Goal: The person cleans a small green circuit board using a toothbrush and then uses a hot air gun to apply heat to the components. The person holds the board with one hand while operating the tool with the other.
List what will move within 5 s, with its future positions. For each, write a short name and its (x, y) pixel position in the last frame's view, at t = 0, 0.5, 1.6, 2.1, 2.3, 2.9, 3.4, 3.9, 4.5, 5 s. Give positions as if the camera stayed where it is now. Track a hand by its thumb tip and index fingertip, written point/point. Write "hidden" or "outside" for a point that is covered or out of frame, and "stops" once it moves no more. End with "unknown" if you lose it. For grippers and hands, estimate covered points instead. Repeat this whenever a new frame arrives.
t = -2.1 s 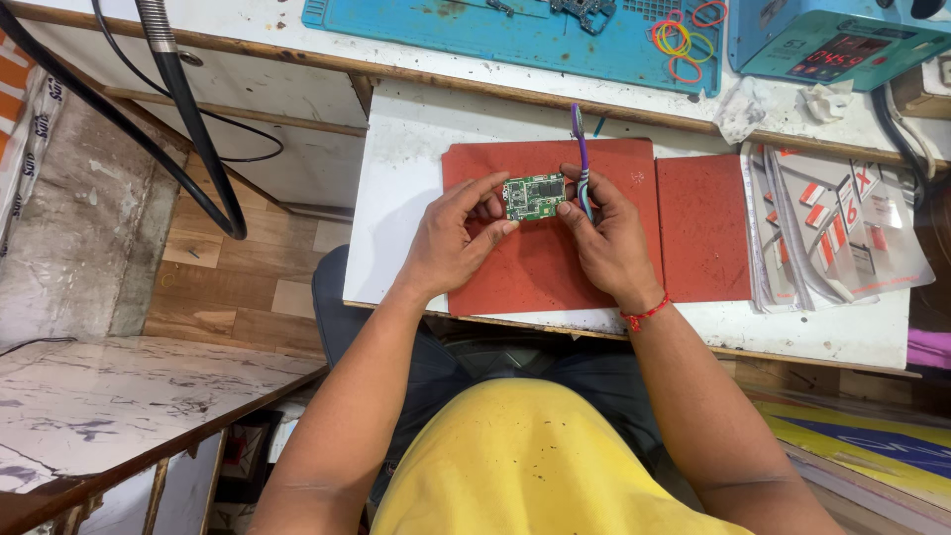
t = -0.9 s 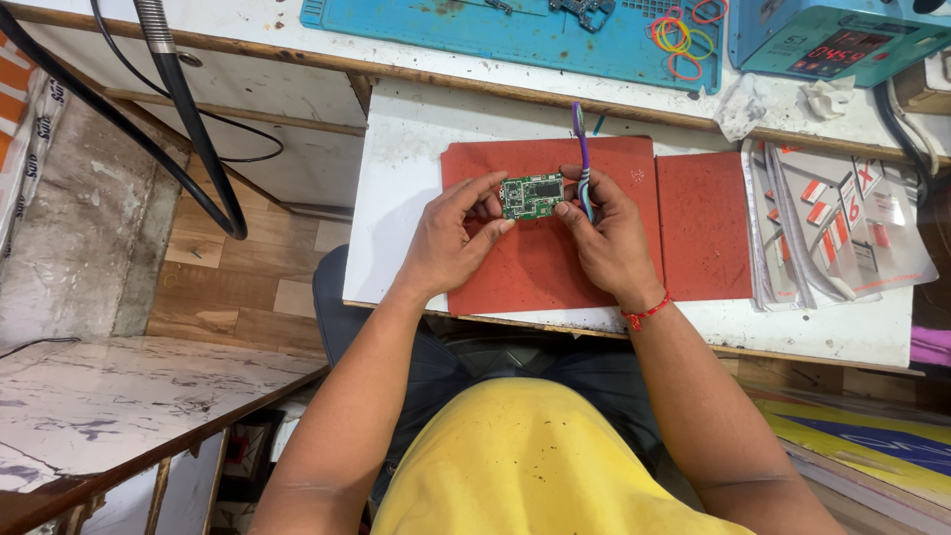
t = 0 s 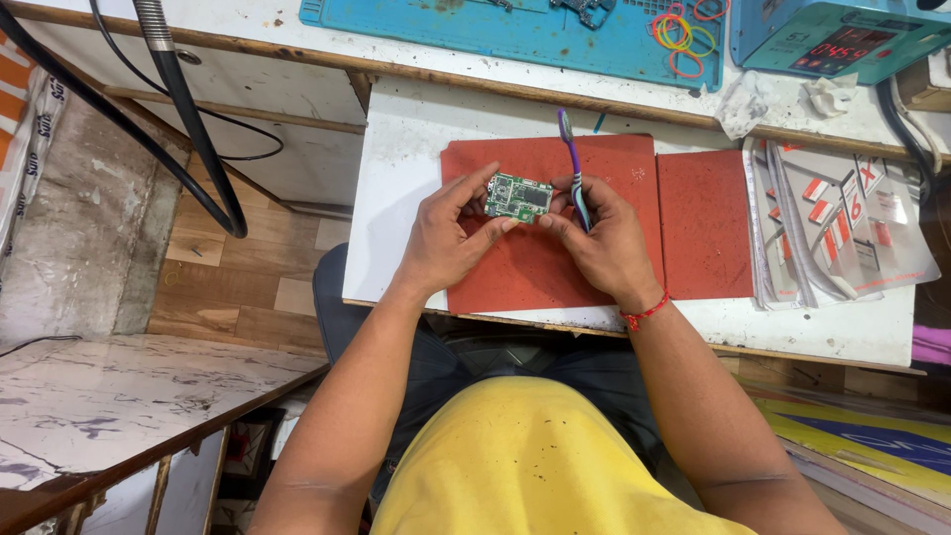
small green circuit board: (519, 198) (513, 201) (519, 212) (523, 205) (523, 203) (522, 199) (523, 199) (524, 199) (488, 171) (507, 182)
purple and teal toothbrush: (575, 169) (568, 178) (549, 191) (558, 180) (570, 173) (574, 171) (572, 173) (569, 174) (589, 163) (546, 236)
left hand: (514, 227)/(499, 162) (520, 239)/(503, 162) (516, 249)/(510, 177) (509, 235)/(503, 173) (510, 234)/(500, 176) (507, 230)/(499, 170) (507, 229)/(496, 172) (510, 234)/(499, 179) (493, 208)/(463, 167) (503, 216)/(480, 175)
right hand: (545, 219)/(554, 188) (532, 236)/(550, 204) (525, 253)/(531, 180) (546, 226)/(546, 179) (546, 218)/(550, 176) (550, 212)/(556, 168) (549, 212)/(552, 174) (548, 212)/(551, 175) (580, 189)/(585, 147) (557, 255)/(525, 212)

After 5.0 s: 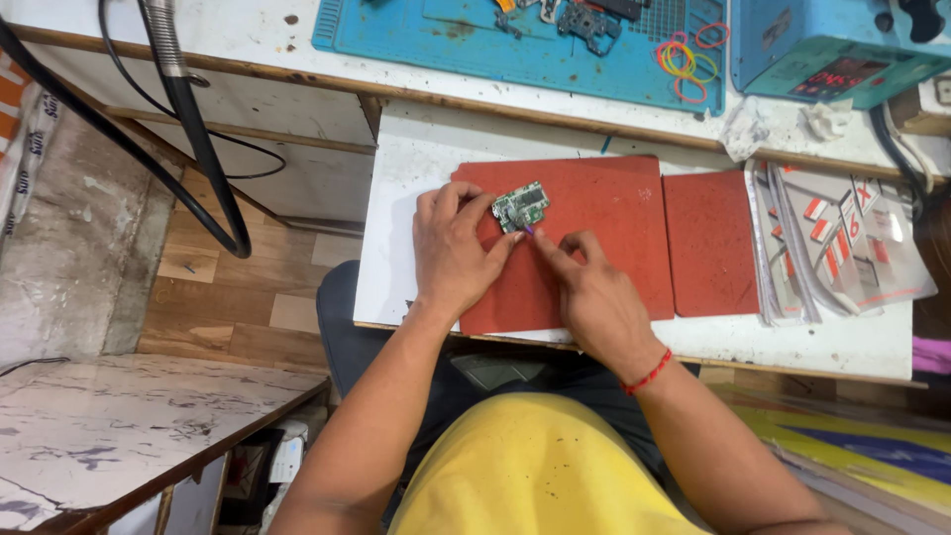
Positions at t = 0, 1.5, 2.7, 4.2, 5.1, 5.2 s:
purple and teal toothbrush: (559, 259) (565, 250) (555, 263) (579, 261) (566, 268) (588, 255)
left hand: (517, 240)/(494, 200) (520, 242)/(485, 206) (511, 245)/(494, 205) (524, 254)/(500, 213) stops
right hand: (570, 277)/(538, 235) (573, 246)/(534, 210) (578, 272)/(531, 240) (586, 256)/(550, 216) (587, 263)/(543, 225) (599, 242)/(571, 198)

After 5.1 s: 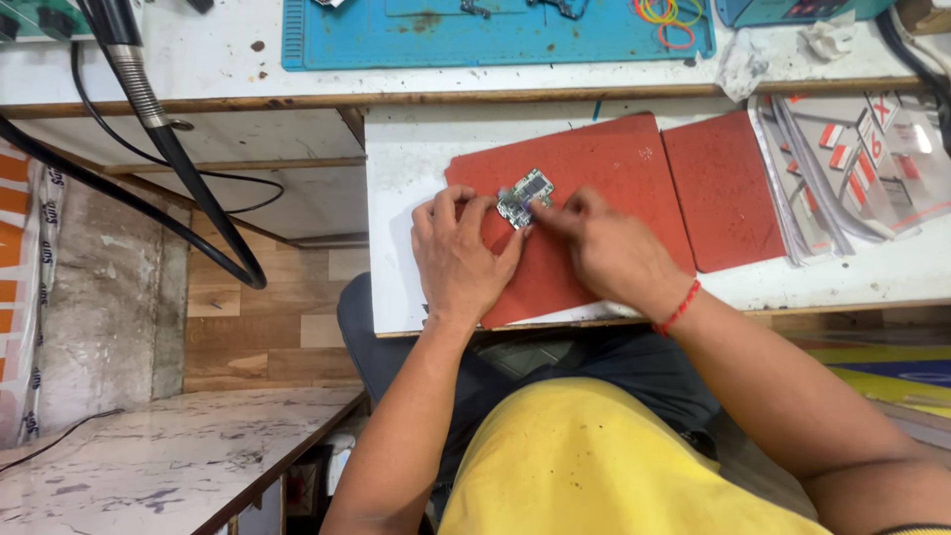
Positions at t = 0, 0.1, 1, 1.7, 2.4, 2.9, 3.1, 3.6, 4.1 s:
purple and teal toothbrush: (565, 245) (585, 229) (583, 236) (572, 248) (556, 244) (569, 251) (575, 246) (568, 249) (592, 237)
right hand: (585, 238)/(535, 206) (594, 214)/(559, 175) (595, 231)/(555, 193) (576, 241)/(529, 215) (576, 250)/(527, 213) (578, 247)/(534, 214) (584, 249)/(538, 215) (579, 241)/(532, 208) (600, 233)/(566, 197)

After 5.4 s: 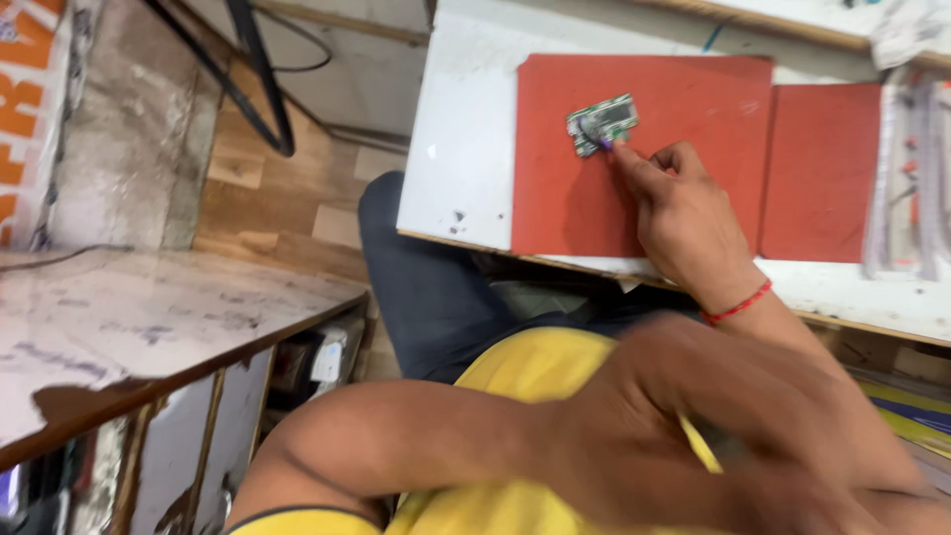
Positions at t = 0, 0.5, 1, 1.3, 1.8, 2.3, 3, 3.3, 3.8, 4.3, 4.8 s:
small green circuit board: (602, 125) (581, 138) stops
purple and teal toothbrush: (643, 186) (626, 186) (624, 191) (616, 198) (642, 174) (628, 201) (635, 197) (645, 180) (628, 186) (623, 216) (626, 206)
left hand: outside (575, 176)/(554, 123) (571, 174)/(550, 127) (570, 180)/(542, 128) (570, 180)/(545, 135) (569, 175)/(549, 139) (568, 168)/(545, 135) (570, 171)/(551, 132) (571, 177)/(551, 130) (569, 171)/(546, 109) (567, 175)/(546, 130)
right hand: (643, 188)/(618, 150) (635, 182)/(602, 137) (641, 187)/(597, 142) (633, 191)/(597, 146) (653, 162)/(629, 115) (635, 200)/(604, 155) (648, 204)/(618, 146) (667, 166)/(634, 118) (653, 177)/(607, 131) (640, 212)/(598, 156) (639, 203)/(602, 153)

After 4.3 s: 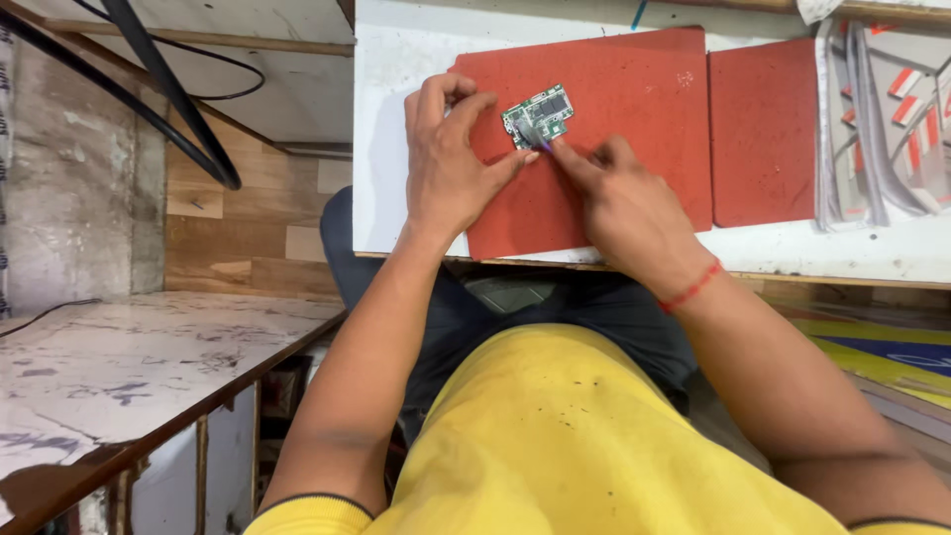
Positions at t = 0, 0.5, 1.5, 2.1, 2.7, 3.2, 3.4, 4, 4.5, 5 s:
purple and teal toothbrush: (580, 189) (583, 179) (602, 169) (596, 163) (576, 180) (585, 172) (576, 178) (575, 164) (586, 168) (572, 183)
left hand: (523, 151)/(490, 92) (521, 155)/(494, 114) (527, 163)/(496, 122) (526, 159)/(498, 122) (522, 154)/(495, 114) stops
right hand: (596, 183)/(548, 133) (595, 174)/(553, 129) (610, 162)/(565, 115) (601, 146)/(566, 113) (595, 168)/(542, 136) (598, 166)/(556, 126) (591, 179)/(547, 137) (590, 160)/(550, 110) (596, 153)/(554, 114) (584, 176)/(532, 135)

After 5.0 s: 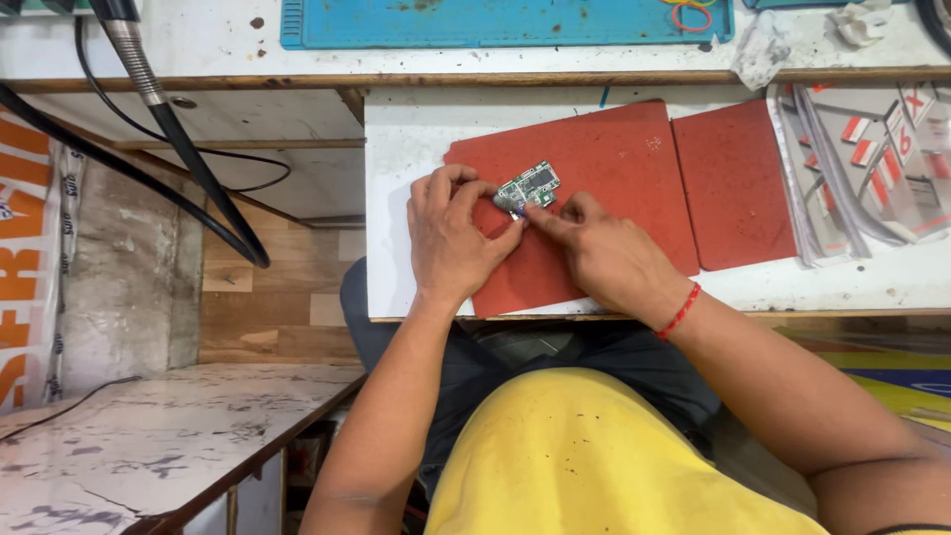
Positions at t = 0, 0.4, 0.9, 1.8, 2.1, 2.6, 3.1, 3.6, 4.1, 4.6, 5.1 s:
small green circuit board: (529, 190) (529, 193) (531, 191) (537, 196) (537, 196) (537, 196) (525, 213) (524, 201) stops
purple and teal toothbrush: (568, 247) (572, 245) (576, 252) (653, 183) stops
black hot air gun with hose: (114, 9) hidden hidden outside (454, 217) (476, 270) (386, 256) (414, 257) (412, 251) (403, 243) (404, 243)
left hand: (520, 225)/(493, 190) (521, 226)/(491, 185) (521, 230)/(496, 192) outside (441, 239)/(398, 230) (485, 285)/(452, 255) (407, 220)/(429, 221) (445, 232)/(452, 233) (449, 218)/(449, 211) (438, 206)/(434, 197) (443, 208)/(441, 196)
right hand: (577, 240)/(527, 206) (581, 239)/(535, 204) (589, 250)/(543, 215) (612, 270)/(619, 229) (581, 261)/(633, 197) (533, 271)/(540, 251) (542, 211)/(550, 169) (561, 207)/(532, 172) (553, 204)/(546, 157) (544, 210)/(534, 164) (549, 202)/(538, 168)

